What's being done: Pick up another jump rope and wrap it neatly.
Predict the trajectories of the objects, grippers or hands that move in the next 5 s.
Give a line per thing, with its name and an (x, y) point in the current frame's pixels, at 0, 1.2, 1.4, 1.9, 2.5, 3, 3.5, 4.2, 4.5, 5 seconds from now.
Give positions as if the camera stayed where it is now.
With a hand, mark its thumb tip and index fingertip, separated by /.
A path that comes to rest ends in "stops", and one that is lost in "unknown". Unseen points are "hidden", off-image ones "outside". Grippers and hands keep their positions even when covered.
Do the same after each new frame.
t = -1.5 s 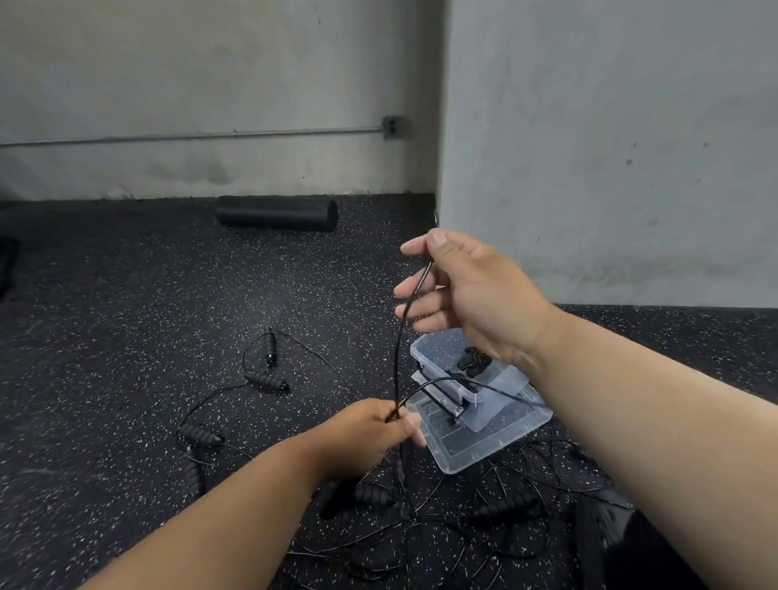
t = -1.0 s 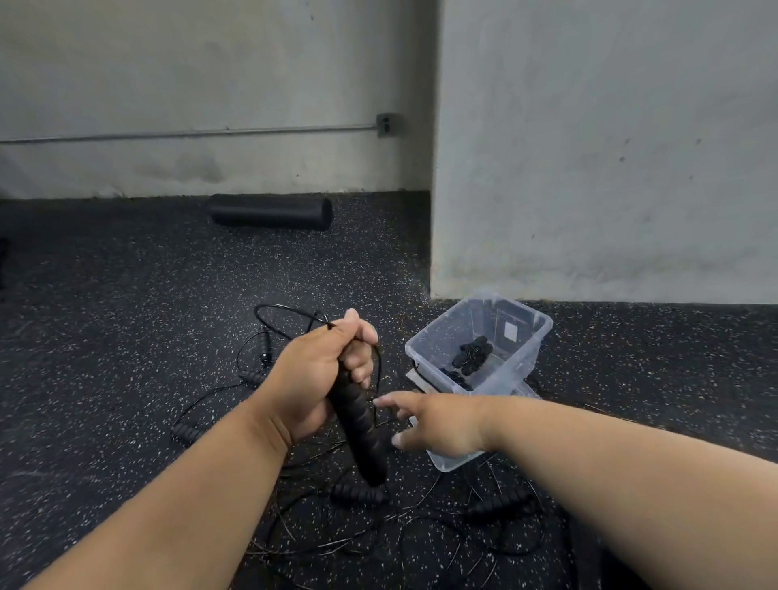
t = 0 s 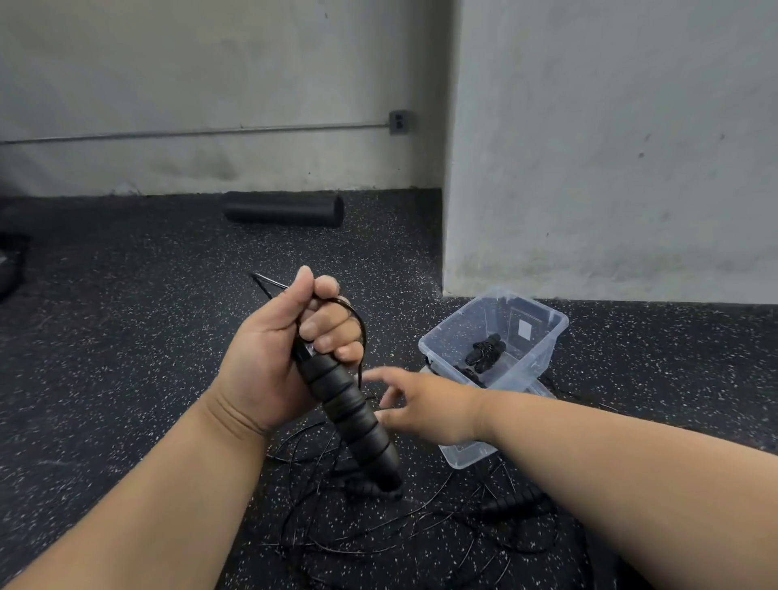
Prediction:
black jump rope with foam handles: (340, 401) (337, 409) (329, 403) (355, 381) (273, 370) (309, 394) (345, 378) (313, 401) (366, 402) (358, 394)
left hand: (316, 269)/(333, 289) (350, 297)/(378, 329) (340, 295)/(375, 315) (363, 387)/(366, 404) (250, 255)/(271, 280) (298, 270)/(339, 287) (363, 385)/(368, 406) (317, 293)/(351, 303) (379, 413)/(367, 394) (347, 316)/(366, 355)
right hand: (369, 417)/(358, 378) (382, 391)/(367, 379) (373, 380)/(374, 402) (406, 249)/(391, 282) (371, 383)/(360, 375) (348, 383)/(354, 406) (378, 242)/(361, 266) (368, 374)/(367, 400) (386, 301)/(382, 338) (412, 294)/(393, 319)

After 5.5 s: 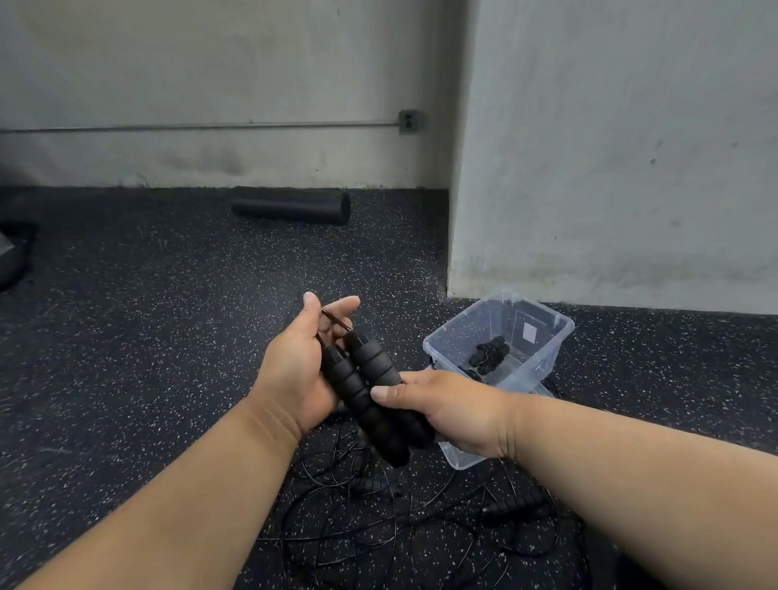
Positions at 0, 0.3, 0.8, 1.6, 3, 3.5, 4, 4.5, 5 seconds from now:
black jump rope with foam handles: (371, 392) (374, 396) (377, 380) (401, 354) (335, 341) (402, 406) (359, 359) (356, 342) (391, 364)
left hand: (314, 292)/(362, 305) (312, 298)/(350, 309) (333, 303)/(366, 324) (400, 402)/(386, 379) (367, 356)/(345, 352) (406, 471)/(397, 435) (380, 405)/(373, 374) (386, 372)/(377, 371) (416, 411)/(398, 378)
right hand: (371, 391)/(358, 400) (371, 387)/(359, 405) (388, 418)/(398, 414) (424, 369)/(406, 300) (410, 361)/(445, 366) (429, 357)/(439, 351) (440, 331)/(453, 328) (465, 288)/(473, 291) (449, 318)/(453, 314)

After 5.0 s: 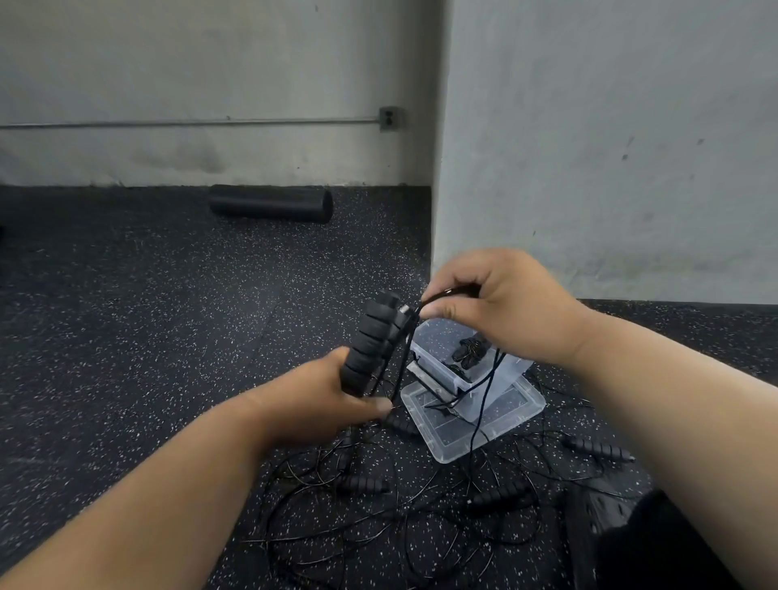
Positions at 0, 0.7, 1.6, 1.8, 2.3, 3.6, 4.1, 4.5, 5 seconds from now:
black jump rope with foam handles: (368, 359) (403, 407) (401, 415) (398, 408) (397, 400) (353, 379) (423, 423) (375, 362) (384, 418)
left hand: (395, 405)/(377, 373) (390, 470)/(373, 409) (411, 477)/(385, 411) (416, 450)/(382, 407) (398, 448)/(389, 410) (369, 424)/(345, 344) (415, 479)/(414, 407) (393, 410)/(378, 343) (405, 457)/(388, 410)
right hand: (424, 312)/(428, 307) (399, 363)/(404, 357) (399, 365)/(425, 369) (402, 354)/(423, 356) (409, 338)/(428, 343) (391, 398)/(421, 397) (403, 384)/(432, 378) (397, 391)/(415, 401) (390, 463)/(399, 454)

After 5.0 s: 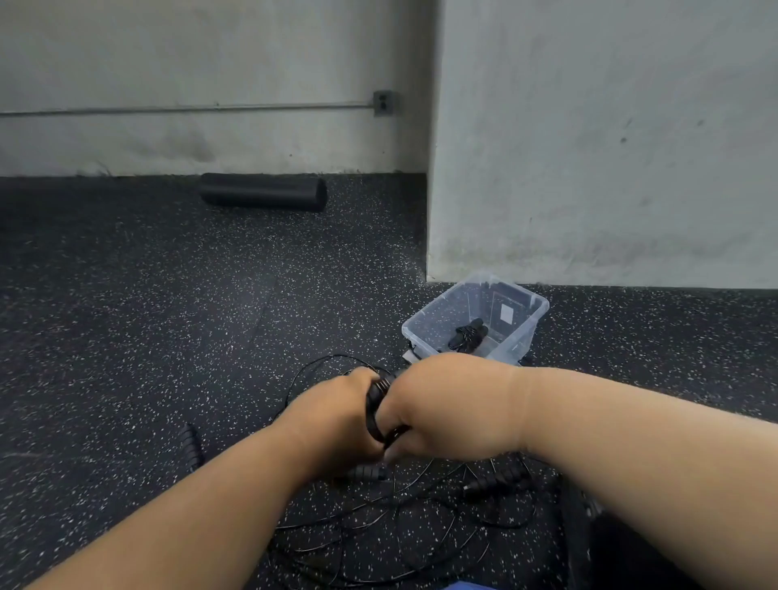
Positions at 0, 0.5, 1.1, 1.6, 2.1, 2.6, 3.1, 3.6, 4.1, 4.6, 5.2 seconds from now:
black jump rope with foam handles: (377, 408) (433, 411) (347, 360) (417, 377) (360, 370) (397, 361) (383, 396) (400, 436) (353, 313) (363, 317) (356, 339)
left hand: (399, 446)/(382, 399) (428, 472)/(420, 326) (358, 403)/(318, 357) (423, 443)/(391, 368) (371, 420)/(354, 377) (403, 437)/(407, 370) (387, 450)/(395, 376) (401, 492)/(424, 433) (351, 327)/(388, 331) (374, 322)/(393, 329) (396, 362)/(364, 324)
right hand: (383, 452)/(392, 443) (405, 372)/(441, 357) (397, 403)/(414, 405) (425, 335)/(454, 355) (401, 397)/(430, 393) (423, 353)/(453, 374) (410, 408)/(437, 396) (412, 384)/(442, 372) (398, 332)/(417, 346) (370, 362)/(397, 368) (396, 369)/(408, 365)

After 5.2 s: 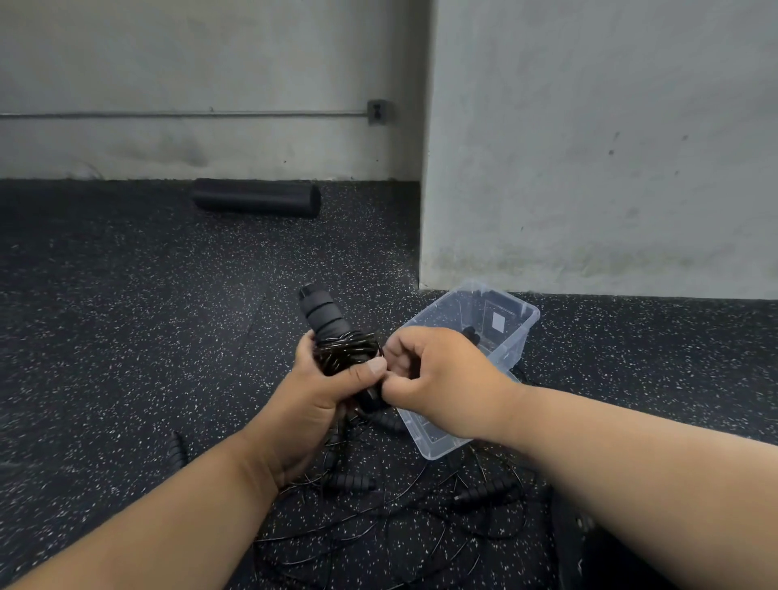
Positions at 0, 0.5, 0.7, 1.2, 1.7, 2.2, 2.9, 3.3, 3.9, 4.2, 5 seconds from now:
black jump rope with foam handles: (344, 349) (358, 358) (371, 368) (373, 419) (365, 423) (386, 436) (328, 348) (325, 348) (339, 357) (358, 367) (358, 369)
left hand: (384, 373)/(353, 334) (377, 384)/(379, 361) (385, 399)/(389, 373) (397, 455)/(380, 429) (375, 466)/(360, 440) (381, 487)/(381, 422) (355, 386)/(308, 307) (350, 382)/(318, 318) (369, 378)/(324, 343) (380, 404)/(347, 352) (374, 406)/(357, 356)
right hand: (384, 380)/(396, 376) (413, 320)/(417, 344) (418, 311)/(422, 336) (462, 249)/(456, 269) (437, 250)/(429, 270) (395, 323)/(363, 318) (393, 373)/(383, 389) (376, 387)/(368, 356) (388, 374)/(370, 338) (386, 363)/(375, 333) (391, 323)/(389, 339)

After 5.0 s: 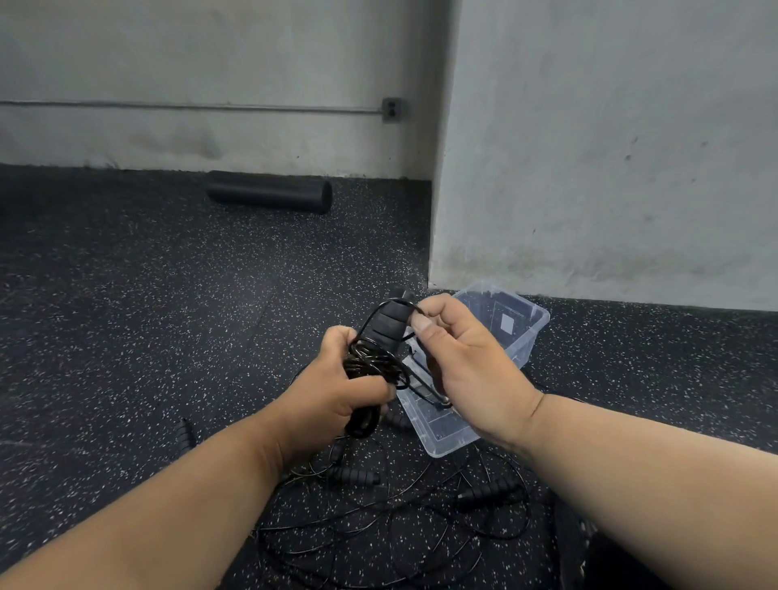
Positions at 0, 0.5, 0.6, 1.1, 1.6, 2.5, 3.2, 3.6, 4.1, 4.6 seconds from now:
black jump rope with foam handles: (377, 361) (376, 364) (373, 364) (336, 327) (331, 324) (350, 346) (350, 338) (349, 341) (341, 337) (342, 328)
left hand: (392, 398)/(374, 349) (396, 401)/(374, 352) (393, 394)/(369, 357) (349, 346)/(344, 330) (342, 333)/(349, 332) (373, 336)/(360, 340) (372, 335)/(342, 330) (379, 332)/(337, 332) (364, 328)/(339, 333) (350, 307)/(347, 323)
right hand: (412, 317)/(409, 333) (410, 316)/(414, 321) (408, 316)/(417, 326) (429, 336)/(468, 353) (414, 350)/(446, 366) (384, 357)/(390, 380) (382, 355)/(380, 348) (381, 376)/(383, 371) (379, 366)/(363, 363) (392, 337)/(376, 342)

